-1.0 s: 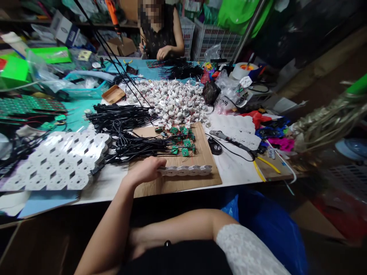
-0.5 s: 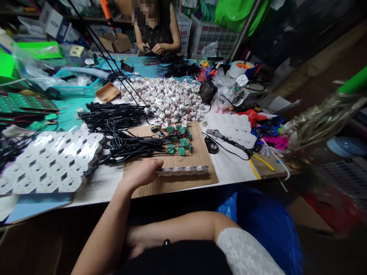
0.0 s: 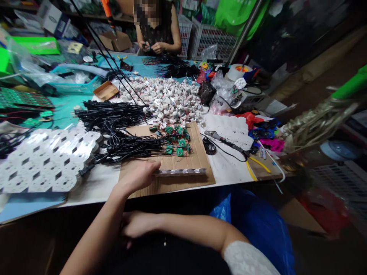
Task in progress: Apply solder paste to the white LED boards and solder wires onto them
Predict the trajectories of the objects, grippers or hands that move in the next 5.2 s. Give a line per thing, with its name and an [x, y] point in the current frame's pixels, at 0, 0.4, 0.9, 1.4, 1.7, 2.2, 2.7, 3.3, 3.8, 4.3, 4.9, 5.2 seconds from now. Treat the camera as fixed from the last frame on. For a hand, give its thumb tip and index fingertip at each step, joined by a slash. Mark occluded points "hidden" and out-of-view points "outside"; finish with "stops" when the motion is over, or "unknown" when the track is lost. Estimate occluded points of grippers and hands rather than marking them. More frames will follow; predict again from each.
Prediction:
stacked strip of white LED boards: [179, 172] [177, 173] [175, 173] [179, 174] [181, 200] [221, 200] [209, 195] [186, 175] [190, 177] [199, 181] [211, 202] [211, 200]
stack of white octagonal LED boards: hidden hidden hidden hidden [160, 206] [181, 198] [197, 159] stops
stack of white octagonal LED boards: hidden hidden hidden hidden hidden hidden hidden hidden hidden [182, 177] [204, 140] [201, 140]
left hand: [151, 173]/[154, 175] [152, 177]/[156, 175] [155, 176]/[156, 169] [158, 173]/[157, 171] [165, 197]/[164, 198] [184, 188]/[185, 188] [199, 160]/[194, 151] [171, 177]/[176, 173] [180, 178]/[179, 173] [192, 183]/[184, 185] [214, 147]/[209, 141] [206, 143]/[202, 137]
right hand: [109, 246]/[112, 245] [211, 163]/[202, 162] [168, 175]/[172, 169] [166, 172]/[172, 173] [175, 193]/[181, 192] [211, 190]/[207, 198] [194, 192]/[202, 191] [181, 180]/[185, 167] [191, 178]/[197, 178] [199, 183]/[204, 184] [213, 199]/[213, 200] [210, 197]/[214, 199]

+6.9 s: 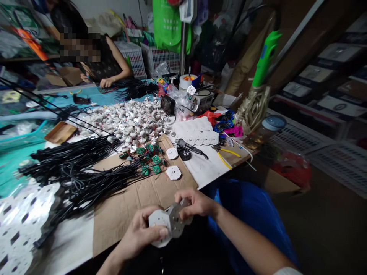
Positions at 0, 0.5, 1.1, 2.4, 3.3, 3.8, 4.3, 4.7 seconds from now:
stacked strip of white LED boards: [174, 221] [181, 217] [207, 199] [170, 194] [179, 212] [192, 224] [201, 150] [201, 150]
stack of white octagonal LED boards: [160, 228] [167, 220] [186, 164] [182, 166] stops
stack of white octagonal LED boards: hidden hidden hidden hidden [166, 220] [172, 215] [197, 169] [194, 171]
left hand: [166, 224]/[161, 225] [169, 229]/[171, 223] [191, 164]/[188, 160] [166, 198]/[163, 200] [169, 219]/[172, 215] [173, 213]/[175, 211] [203, 170]/[201, 162] [201, 169]/[197, 162]
right hand: [175, 215]/[180, 207] [188, 220]/[185, 213] [209, 194]/[204, 195] [172, 196]/[174, 192] [174, 208]/[176, 219] [198, 209]/[190, 221] [198, 152]/[199, 148] [197, 150]/[194, 143]

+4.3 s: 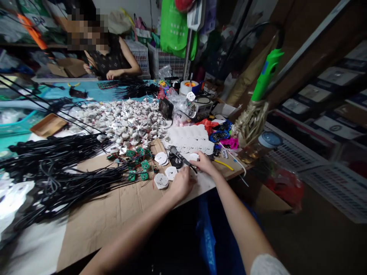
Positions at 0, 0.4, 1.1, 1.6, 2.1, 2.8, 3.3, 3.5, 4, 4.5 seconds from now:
stacked strip of white LED boards: [193, 159] [195, 155] [146, 201] stops
black soldering iron: [183, 159] [183, 159] [183, 159] [183, 159] [185, 158] [184, 158] [185, 160] [185, 158] [186, 158] [199, 156]
black power cord with small circuit board: hidden hidden hidden hidden hidden [69, 185] [55, 178] [46, 174] [76, 227] [63, 236]
left hand: [193, 180]/[192, 171] [191, 179]/[188, 171] [123, 202]/[123, 200] [106, 214]/[110, 212] [74, 219]/[78, 212] [38, 193]/[52, 185] unknown
right hand: [190, 161]/[192, 156] [189, 158]/[187, 151] [211, 177]/[209, 174] [172, 167]/[185, 156] [172, 151]/[177, 147] [172, 154]/[175, 150] [170, 155]/[174, 151] [170, 154]/[174, 151] [170, 152]/[175, 151] [181, 148]/[181, 149]

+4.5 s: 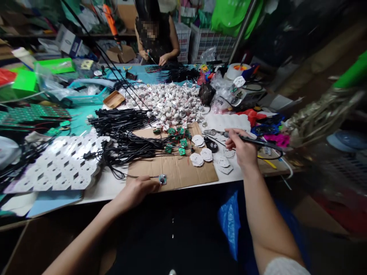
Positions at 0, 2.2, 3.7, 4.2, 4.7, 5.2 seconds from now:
black soldering iron: [247, 139] hidden [231, 164] [239, 167] [235, 166] [235, 169]
black power cord with small circuit board: [127, 176] [134, 161] stops
left hand: [152, 187]/[160, 186] [250, 142]/[250, 143] [198, 173]/[199, 168] [211, 145]/[214, 144] [210, 144]/[209, 146] [207, 146]/[210, 146]

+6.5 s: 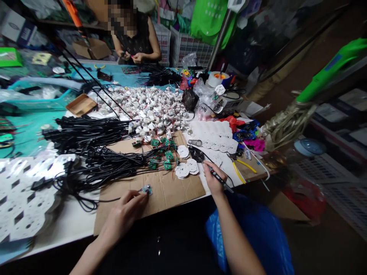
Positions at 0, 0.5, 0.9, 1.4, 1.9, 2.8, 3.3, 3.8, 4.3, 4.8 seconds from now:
stack of white octagonal LED boards: [182, 170] [182, 170] [182, 170] [182, 171] [179, 173] [173, 178] [172, 177] [174, 175] [175, 174] [172, 176]
black soldering iron: [217, 176] [216, 176] [216, 176] [193, 188] [186, 194] [181, 196] [175, 195] [174, 196] [175, 196] [179, 198]
left hand: [142, 203]/[147, 195] [150, 199]/[154, 196] [156, 191]/[157, 188] [158, 179]/[158, 180] [155, 181]/[157, 180] [158, 182]/[158, 183] [158, 184]/[159, 185] [158, 185]/[159, 187] [158, 184]/[158, 187] [157, 182]/[155, 186]
right hand: [206, 165]/[204, 162] [205, 164]/[203, 161] [205, 164]/[203, 161] [190, 177]/[185, 169] [180, 182]/[174, 174] [176, 187]/[166, 182] [165, 182]/[160, 176] [163, 183]/[158, 179] [162, 182]/[159, 177] [166, 185]/[163, 178]

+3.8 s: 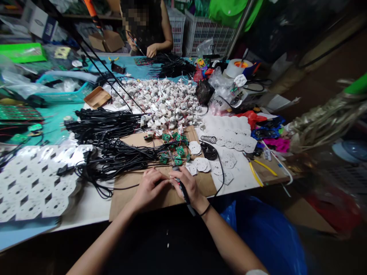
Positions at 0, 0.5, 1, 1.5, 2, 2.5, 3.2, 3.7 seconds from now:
black soldering iron: [185, 192] [185, 192] [190, 195] [206, 203] [203, 202] [202, 201] [205, 196] [205, 197]
right hand: [173, 179]/[169, 174] [172, 178]/[170, 173] [176, 181]/[174, 174] [191, 193]/[187, 186] [187, 190]/[183, 186] [186, 190]/[183, 185] [189, 185]/[190, 184] [189, 185]/[190, 185]

